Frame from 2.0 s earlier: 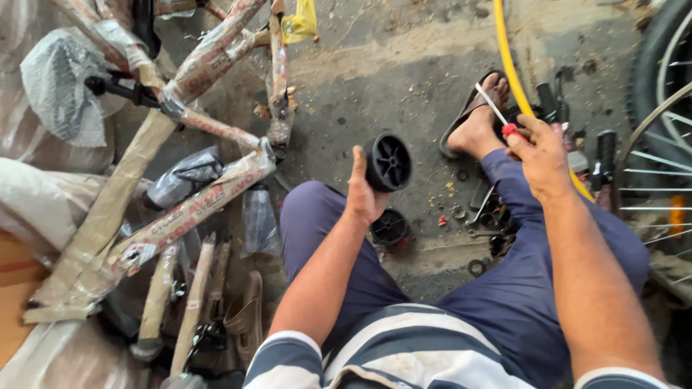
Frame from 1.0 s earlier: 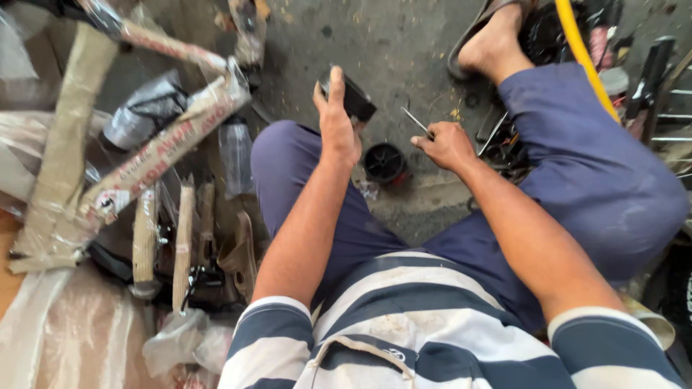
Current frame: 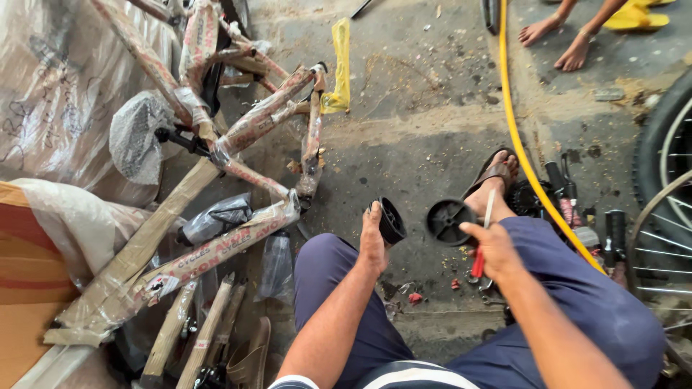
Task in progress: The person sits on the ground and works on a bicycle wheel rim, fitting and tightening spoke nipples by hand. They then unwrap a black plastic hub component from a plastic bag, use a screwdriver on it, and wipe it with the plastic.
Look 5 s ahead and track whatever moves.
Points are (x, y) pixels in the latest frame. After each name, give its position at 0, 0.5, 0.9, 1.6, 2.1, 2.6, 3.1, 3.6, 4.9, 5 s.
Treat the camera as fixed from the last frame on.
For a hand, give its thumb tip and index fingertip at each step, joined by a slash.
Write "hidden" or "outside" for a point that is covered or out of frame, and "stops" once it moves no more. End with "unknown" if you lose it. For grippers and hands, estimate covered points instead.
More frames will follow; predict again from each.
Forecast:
black plastic training wheel: (389, 220) (411, 232) (411, 238) (421, 246) (415, 245) (408, 234) (414, 243) (402, 223) (397, 208) (399, 208)
black plastic training wheel: (450, 221) (462, 224) (436, 235) (449, 248) (443, 248) (432, 234) (437, 244) (457, 229) (406, 227) (409, 228)
red-handled screwdriver: (483, 238) hidden hidden (467, 261) (463, 262) (474, 244) (460, 249) hidden (457, 236) (455, 245)
left hand: (373, 206)/(382, 204) (407, 218)/(407, 206) (407, 229)/(427, 224) (420, 238)/(439, 221) (416, 247)/(431, 217) (415, 235)/(412, 207) (423, 241)/(421, 217) (391, 221)/(398, 194) (409, 221)/(388, 193) (409, 220)/(389, 193)
right hand: (462, 224)/(466, 220) (447, 246)/(465, 228) (428, 265)/(445, 236) (435, 278)/(451, 219) (430, 286)/(446, 219) (444, 246)/(461, 213) (430, 274)/(446, 217) (451, 255)/(464, 208) (433, 256)/(444, 233) (431, 256)/(440, 237)

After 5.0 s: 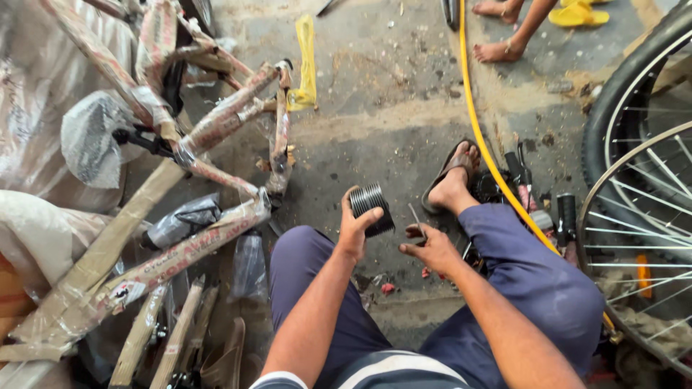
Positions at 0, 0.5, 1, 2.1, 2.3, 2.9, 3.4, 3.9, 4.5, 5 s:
black plastic training wheel: (368, 201) (370, 198) (361, 202) (365, 226) (382, 213) (373, 219) (374, 223) (391, 249) stops
black plastic training wheel: (376, 219) (378, 215) (369, 218) (380, 221) (387, 229) (387, 215) (387, 214) (407, 245) stops
red-handled screwdriver: (423, 234) (437, 240) (444, 259) (451, 202) (446, 216) (434, 206) (463, 196) (419, 231) (426, 225) (421, 233)
left hand: (377, 212)/(358, 187) (381, 205)/(359, 182) (374, 204)/(352, 179) (368, 219)/(369, 206) (383, 214)/(380, 203) (373, 211)/(382, 200) (366, 210)/(387, 205) (385, 235)/(412, 232) (376, 222)/(412, 224) (382, 233)/(411, 229)
right hand: (401, 247)/(409, 228) (412, 249)/(420, 231) (434, 268)/(420, 235) (451, 213)/(442, 186) (450, 228)/(440, 199) (436, 216)/(425, 194) (451, 204)/(447, 186) (408, 274)/(409, 207) (413, 269)/(414, 199) (413, 282)/(404, 205)

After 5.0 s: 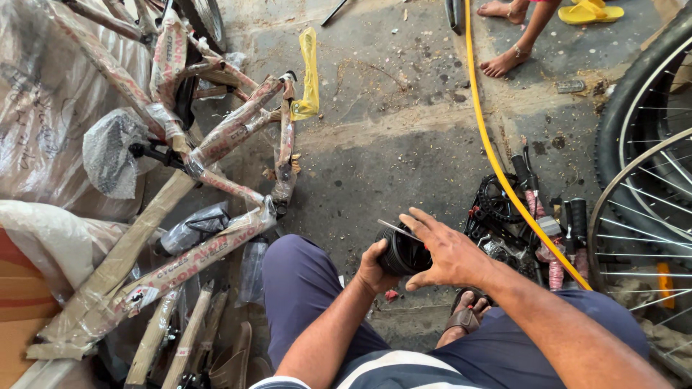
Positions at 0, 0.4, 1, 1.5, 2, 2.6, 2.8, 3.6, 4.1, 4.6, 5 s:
black plastic training wheel: (395, 254) (393, 249) (394, 249) (392, 249) (393, 250) (390, 248) (392, 251) (389, 244) stops
black plastic training wheel: (410, 249) (410, 244) (411, 244) (409, 248) (410, 245) (410, 241) (410, 246) (407, 239) stops
red-handled screwdriver: (418, 241) (427, 237) (425, 240) (420, 243) (425, 241) (428, 233) (423, 242) (428, 234) (433, 225) (463, 208) (448, 220)
left hand: (382, 240)/(413, 236) (379, 239)/(409, 229) (380, 239)/(409, 232) (379, 238)/(407, 229) (381, 238)/(408, 228) (378, 233)/(408, 227) (379, 235)/(412, 231) (377, 233)/(405, 225) (376, 229)/(400, 222) (375, 229)/(399, 221) (376, 229)/(404, 221)
right hand: (411, 290)/(402, 213) (409, 281)/(413, 206) (417, 281)/(405, 212) (416, 285)/(400, 217) (413, 282)/(405, 212) (412, 272)/(409, 207) (409, 276)/(406, 212) (415, 271)/(411, 209) (425, 236)/(424, 217) (455, 200)/(445, 208) (423, 242)/(431, 210)

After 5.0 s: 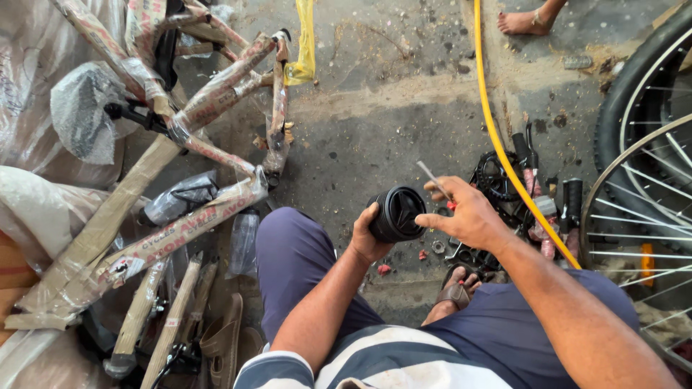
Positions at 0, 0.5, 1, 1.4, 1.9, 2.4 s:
black plastic training wheel: (386, 217) (394, 216) (391, 213) (388, 206) (375, 212) (370, 210)
black plastic training wheel: (404, 212) (413, 210) (408, 207) (423, 173) (391, 203) (381, 197)
red-handled screwdriver: (448, 198) (431, 212) (424, 209) (447, 178) (406, 206) (395, 217)
left hand: (373, 204)/(402, 196) (385, 205)/(410, 198) (382, 204)/(407, 197) (362, 195)/(390, 182) (361, 199)/(384, 185) (348, 192)/(381, 188)
right hand: (421, 219)/(431, 187) (411, 246)/(419, 181) (405, 243)/(411, 177) (413, 210)/(432, 149) (388, 235)/(393, 176) (383, 235)/(374, 186)

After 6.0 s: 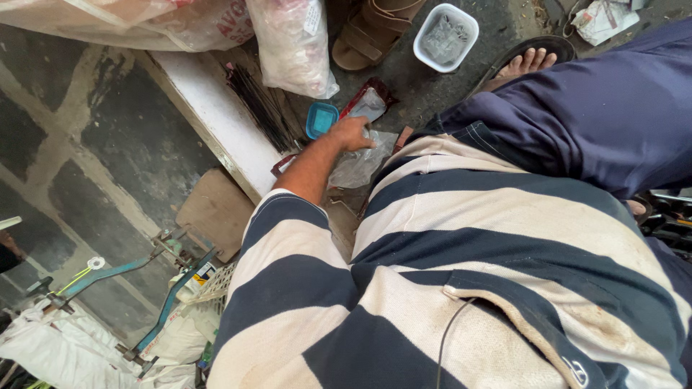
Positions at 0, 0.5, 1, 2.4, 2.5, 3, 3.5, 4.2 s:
translucent white plastic bag: (360, 162) (350, 153) outside outside outside outside outside outside
left hand: (378, 149)/(371, 125) (358, 118)/(356, 113) outside outside outside outside outside outside

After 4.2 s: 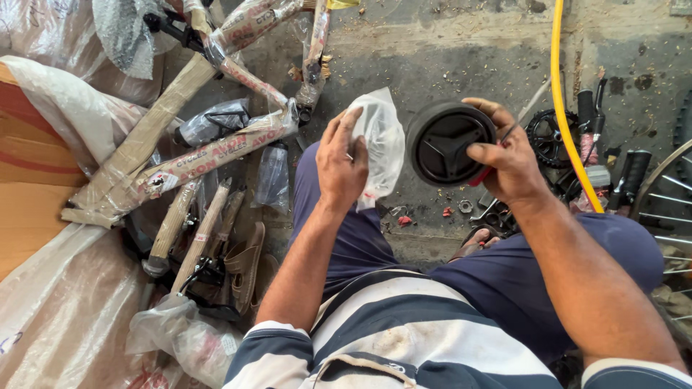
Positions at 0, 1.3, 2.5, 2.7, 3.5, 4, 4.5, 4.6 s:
black plastic training wheel: hidden (425, 159) (338, 266) stops
black plastic training wheel: (452, 144) (455, 138) (382, 176) (388, 166) (409, 142) (397, 163) (383, 174) (376, 171)
red-handled screwdriver: (503, 138) (492, 147) (424, 187) (426, 187) (443, 158) (433, 173) stops
translucent white plastic bag: (376, 146) (346, 155) (314, 171) (322, 170) (357, 157) (352, 150) (388, 168) (387, 173)
left hand: (360, 137)/(357, 106) (319, 149)/(317, 119) (337, 194)/(340, 154) (345, 195)/(349, 148) (355, 176)/(357, 132) (374, 192)/(386, 140) (375, 192)/(383, 140) (364, 188)/(368, 138)
right hand: (471, 149)/(464, 105) (471, 148)/(458, 121) (394, 189)/(405, 178) (388, 187)/(408, 170) (426, 155)/(422, 145) (397, 176)/(416, 161) (406, 183)/(407, 164) (408, 180)/(412, 163)

